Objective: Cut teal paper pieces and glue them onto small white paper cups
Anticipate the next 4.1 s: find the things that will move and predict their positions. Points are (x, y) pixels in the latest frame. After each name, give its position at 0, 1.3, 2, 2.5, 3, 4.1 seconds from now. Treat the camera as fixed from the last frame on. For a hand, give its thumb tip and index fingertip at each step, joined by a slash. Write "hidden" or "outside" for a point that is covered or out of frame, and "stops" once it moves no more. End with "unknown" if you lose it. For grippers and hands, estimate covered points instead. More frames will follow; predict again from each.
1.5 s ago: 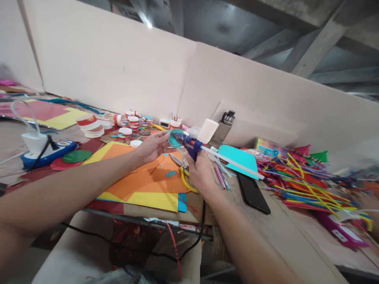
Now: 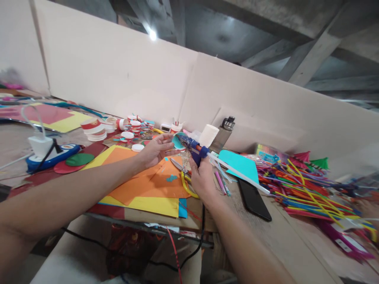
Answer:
right hand: (192, 157)/(192, 149) (192, 157)/(194, 148) (192, 158)/(192, 150) (190, 158)/(190, 152) (189, 157)/(189, 158) (189, 158)/(190, 158)

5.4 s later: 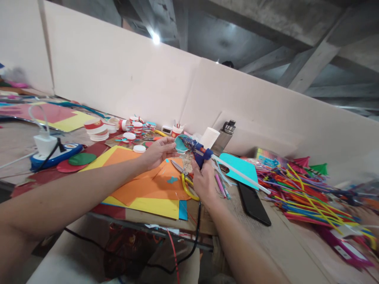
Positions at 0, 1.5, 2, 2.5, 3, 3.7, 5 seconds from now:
small paper cup with teal disc: (181, 144) (166, 141) (170, 145) (162, 136) (159, 134) (156, 133) (174, 141)
blue hot glue gun: (200, 153) hidden (203, 163) hidden hidden (205, 165) (205, 165)
yellow-handled scissors: (187, 182) (187, 182) (187, 182) (187, 182) (187, 182) (187, 181) (200, 167)
left hand: (177, 144)/(177, 142) (162, 137)/(166, 137) (166, 139)/(170, 140) (158, 132)/(163, 132) (155, 130)/(159, 130) (152, 130)/(155, 129) (173, 133)/(176, 135)

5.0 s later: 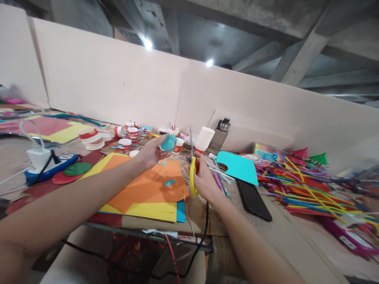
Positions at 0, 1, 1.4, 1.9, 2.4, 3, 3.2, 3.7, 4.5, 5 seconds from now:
yellow-handled scissors: (193, 167) (192, 175) stops
left hand: (166, 136)/(169, 137) (175, 146)/(173, 143) (175, 146)/(172, 144) (176, 146)/(173, 144) (176, 146)/(172, 144) (176, 146)/(173, 144) (176, 146)/(173, 144) (176, 147)/(173, 145) stops
right hand: (186, 166)/(190, 154) (181, 170)/(182, 170) (180, 170)/(182, 170) (179, 170)/(180, 167) (179, 170)/(180, 169) (178, 170)/(181, 170) unknown

